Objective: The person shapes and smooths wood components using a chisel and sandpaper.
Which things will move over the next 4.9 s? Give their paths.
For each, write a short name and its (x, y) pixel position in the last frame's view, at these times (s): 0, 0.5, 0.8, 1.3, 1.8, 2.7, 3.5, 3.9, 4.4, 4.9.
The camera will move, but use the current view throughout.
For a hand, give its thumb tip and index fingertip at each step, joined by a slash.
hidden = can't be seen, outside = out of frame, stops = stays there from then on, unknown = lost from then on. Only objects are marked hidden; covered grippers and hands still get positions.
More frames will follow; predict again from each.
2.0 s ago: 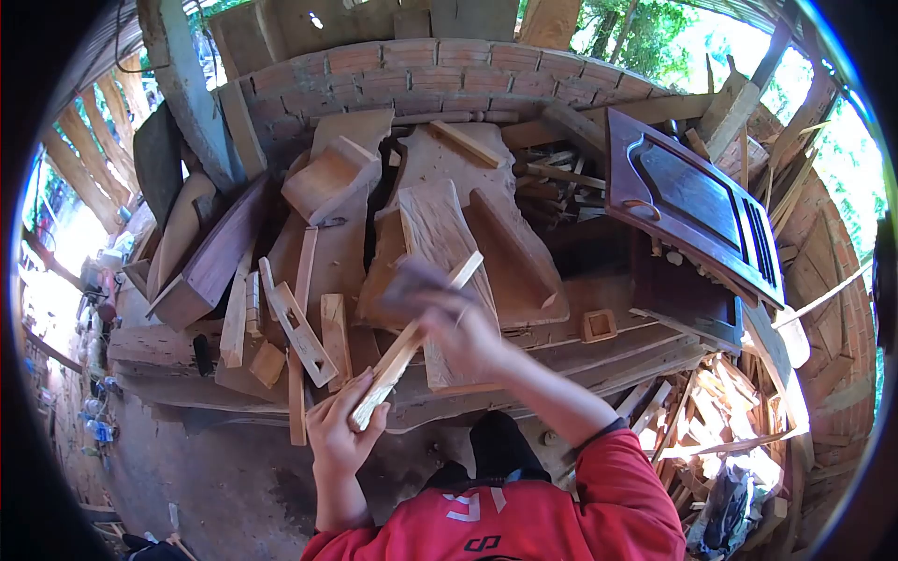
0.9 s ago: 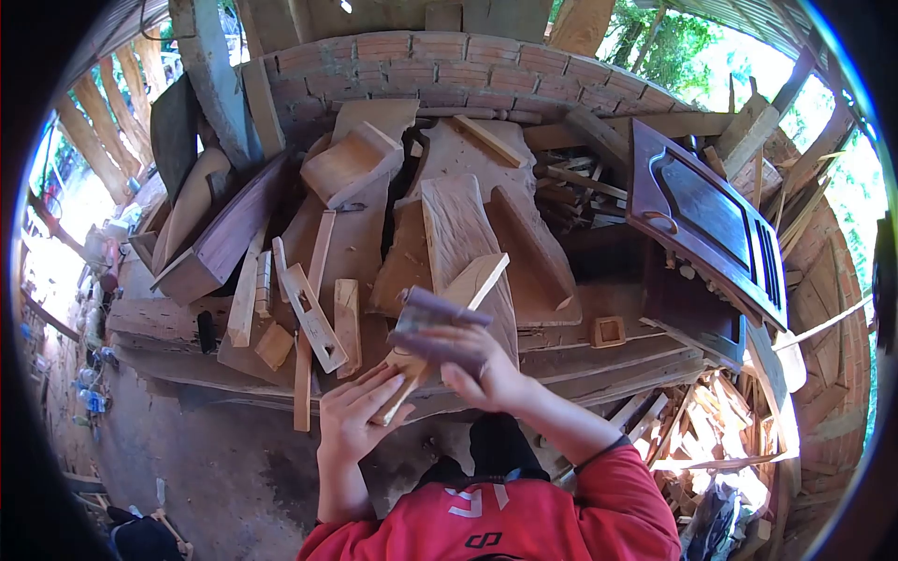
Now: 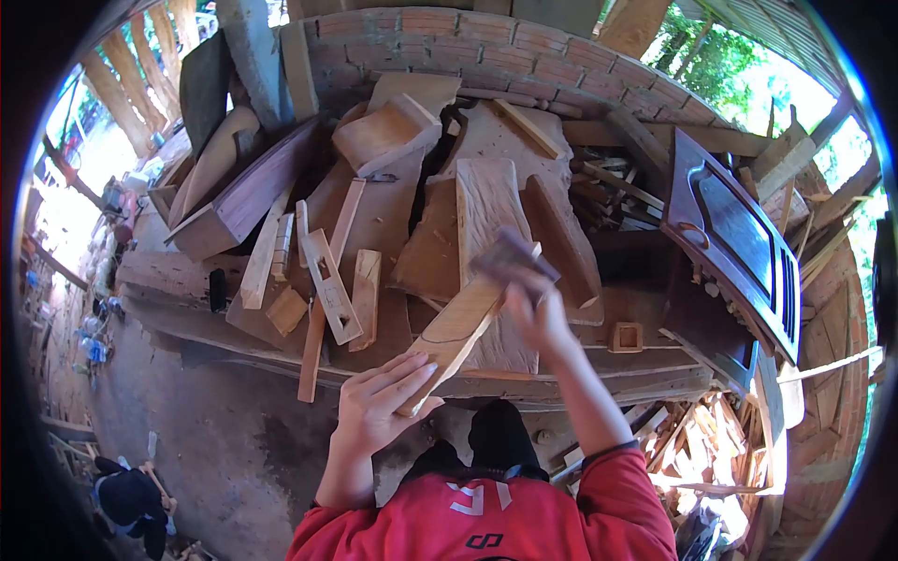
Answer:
pale wooden board with pencil curves: (456, 330) (453, 329) (457, 330) (473, 331) (471, 324) (448, 321) (446, 326) (471, 305) (483, 298) (459, 330)
curled maroon sandpaper: (514, 264) (485, 283) (518, 267) (537, 250) (537, 249) (532, 238) (476, 280) (427, 341) (447, 324) (507, 256)
left hand: (438, 400)/(429, 366) (438, 404)/(429, 363) (438, 411)/(429, 371) (446, 420)/(444, 388) (440, 413)/(430, 383) (413, 394)/(402, 361) (415, 386)/(401, 353) (419, 392)/(409, 361) (431, 397)/(417, 363) (429, 398)/(418, 366)
right hand: (512, 290)/(493, 273) (501, 315)/(473, 299) (525, 285)/(512, 275) (539, 264)/(526, 256) (534, 271)/(519, 255) (526, 257)/(519, 242) (478, 324)/(460, 297) (439, 392)/(411, 361) (457, 369)/(432, 336) (505, 287)/(484, 271)

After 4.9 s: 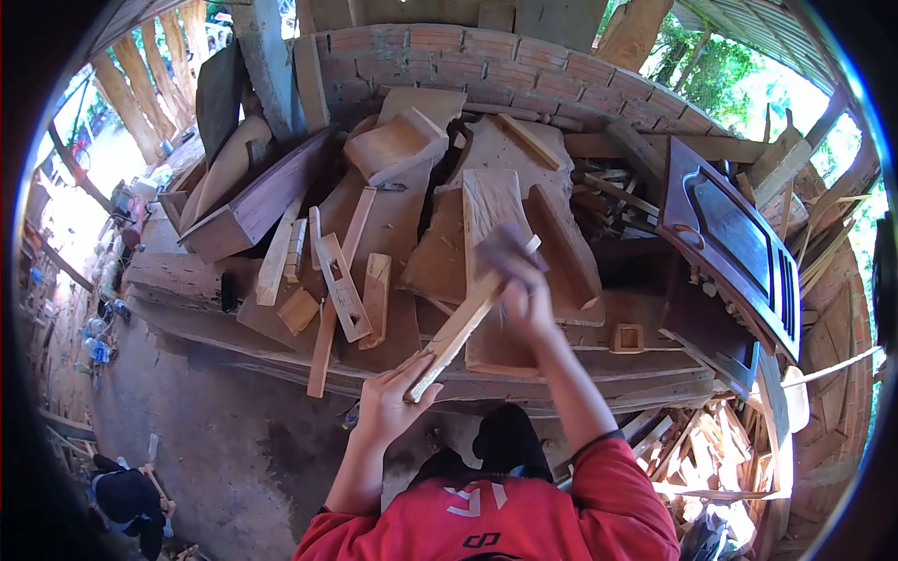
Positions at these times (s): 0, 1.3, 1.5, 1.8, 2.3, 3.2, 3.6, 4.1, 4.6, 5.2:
pale wooden board with pencil curves: (466, 320) (471, 308) (489, 284) (481, 299) (475, 316) (484, 299) (479, 306) (480, 301) (457, 309) (458, 309)
curled maroon sandpaper: (511, 254) (531, 250) (459, 316) (542, 246) (541, 265) (550, 264) (580, 276) (563, 267) (566, 281) (565, 287)
left hand: (437, 385)/(428, 354) (446, 378)/(436, 346) (451, 379)/(440, 347) (448, 378)/(453, 347) (425, 394)/(436, 355) (474, 351)/(451, 294) (436, 343)/(449, 281) (492, 321)/(489, 258) (544, 304)/(523, 263) (541, 315)/(526, 267)
right hand: (509, 283)/(489, 268) (528, 268)/(517, 253) (474, 351)/(446, 322) (539, 269)/(537, 253) (537, 284)/(538, 270) (562, 273)/(553, 275) (597, 287)/(585, 285) (556, 280)/(553, 279) (560, 305)/(559, 283) (560, 307)/(560, 288)

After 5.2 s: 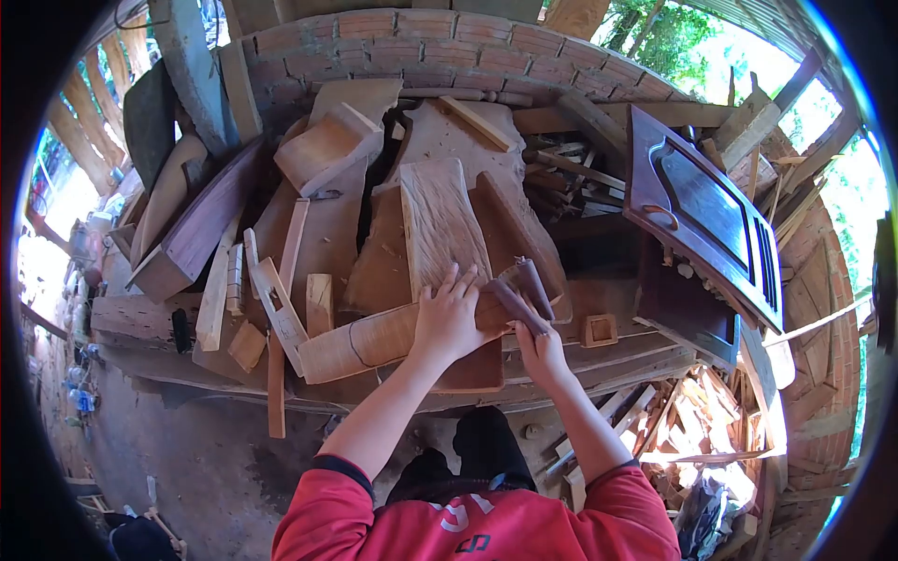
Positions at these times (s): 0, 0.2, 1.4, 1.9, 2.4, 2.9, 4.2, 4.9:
curled maroon sandpaper: (522, 296) (513, 276) (527, 279) (519, 273) (514, 267) (516, 266) (532, 307) (529, 287)
right hand: (519, 319)/(516, 297) (507, 299)/(504, 277) (516, 303)/(516, 283) (512, 294)/(507, 271) (504, 289)/(505, 270) (505, 290)/(510, 271) (516, 333)/(518, 305) (514, 312)/(519, 289)

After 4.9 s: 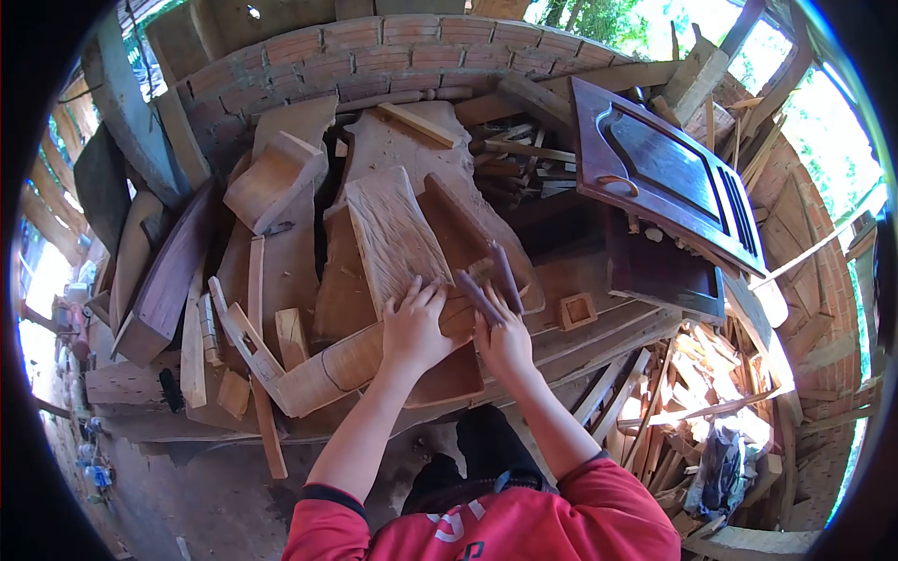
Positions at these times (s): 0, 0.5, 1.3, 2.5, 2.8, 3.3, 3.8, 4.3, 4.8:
pale wooden board with pencil curves: (376, 349) (375, 349) (370, 352) (372, 350) (371, 351) (363, 356) (377, 365) (378, 370) (357, 375)
curled maroon sandpaper: (490, 286) (490, 283) (477, 284) (513, 325) (510, 274) (474, 276) (476, 273) (476, 269) (370, 314)
left hand: (469, 333)/(445, 288) (469, 333)/(443, 285) (461, 335)/(442, 289) (467, 338)/(444, 290) (471, 341)/(446, 292) (454, 336)/(435, 299) (273, 390)/(265, 384) (301, 409)/(302, 406) (337, 431)/(311, 427)
right hand: (479, 314)/(480, 290) (486, 311)/(483, 291) (472, 311)/(469, 286) (503, 349)/(503, 354) (517, 294)/(514, 299) (468, 278)/(475, 292) (471, 279)/(482, 303) (474, 280)/(481, 294) (389, 354)/(374, 332)

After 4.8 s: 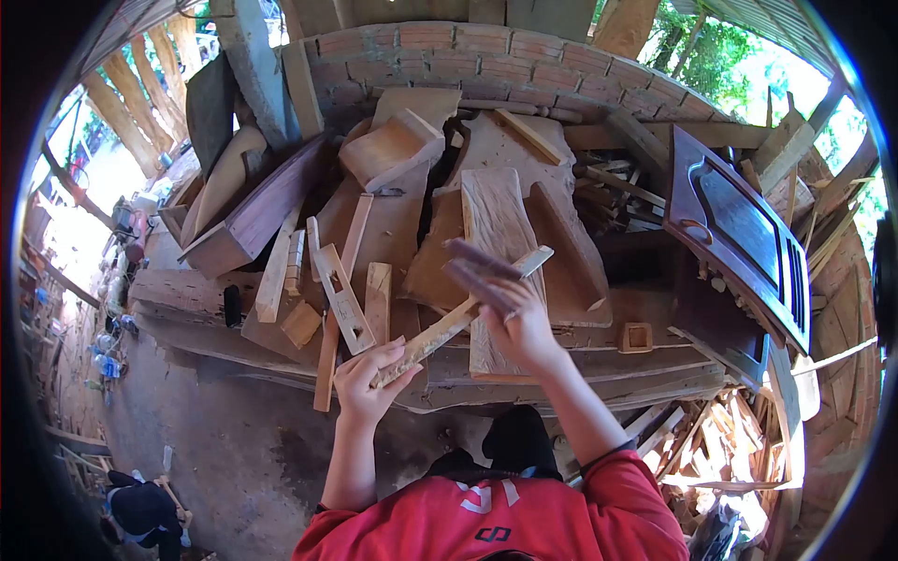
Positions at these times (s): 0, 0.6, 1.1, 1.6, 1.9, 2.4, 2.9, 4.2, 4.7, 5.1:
pale wooden board with pencil curves: (455, 321) (454, 335) (489, 299) (454, 338) (466, 328) (470, 328) (473, 327) (474, 346) (488, 334) (466, 350)
curled maroon sandpaper: (481, 273) (471, 304) (452, 312) (469, 311) (530, 252) (501, 277) (505, 277) (540, 275) (435, 359) (485, 314)
left hand: (416, 367)/(397, 355) (422, 379)/(406, 365) (419, 379)/(406, 361) (421, 380)/(406, 364) (427, 380)/(410, 367) (427, 383)/(413, 367) (430, 380)/(417, 366) (449, 410)/(372, 371) (436, 408)/(434, 382) (429, 396)/(424, 372)
right hand: (487, 311)/(479, 290) (486, 341)/(469, 313) (472, 349)/(452, 326) (494, 339)/(467, 308) (532, 277)/(523, 271) (509, 309)/(500, 283) (504, 309)/(501, 291) (533, 296)/(546, 310) (449, 391)/(440, 372) (492, 338)/(483, 316)

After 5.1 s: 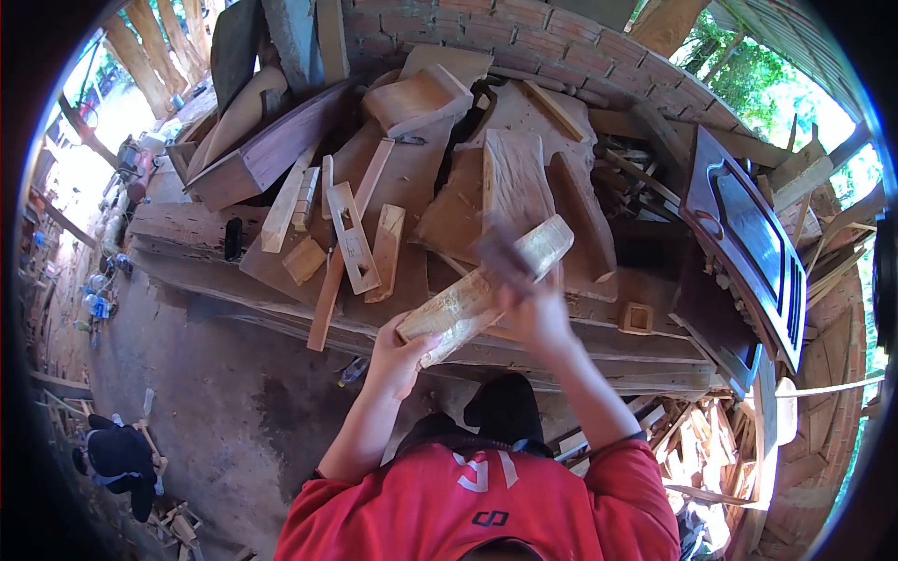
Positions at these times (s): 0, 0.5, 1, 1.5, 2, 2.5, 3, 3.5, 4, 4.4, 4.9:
pale wooden board with pencil curves: (480, 295) (496, 276) (478, 295) (496, 257) (495, 266) (472, 285) (371, 208) (395, 197) (397, 212) stops
curled maroon sandpaper: (504, 259) (455, 296) (504, 234) (446, 262) (450, 285) (509, 238) (541, 240) stops
long thin reddish wood strip: (356, 212) (356, 212) (356, 212) (356, 212) (356, 212) (356, 212) (356, 212) (356, 212) (356, 212) (350, 267) (350, 289)
left hand: (436, 338)/(432, 314) (437, 333)/(431, 309) (442, 337)/(439, 310) (439, 334)/(429, 289) (447, 346)/(443, 300) (441, 351)/(435, 305) (347, 280)/(321, 256) (410, 270)/(415, 246) (345, 306)/(328, 285) (339, 339)/(322, 345) (355, 361)/(331, 365)
right hand: (508, 285)/(502, 261) (476, 331)/(468, 319) (509, 264)/(526, 285) (476, 305)/(460, 287) (474, 328)/(462, 306) (519, 282)/(518, 267) (535, 263)/(540, 274) (540, 258)/(544, 269) (535, 261)/(544, 273) (535, 262)/(539, 258) (536, 262)/(540, 264)

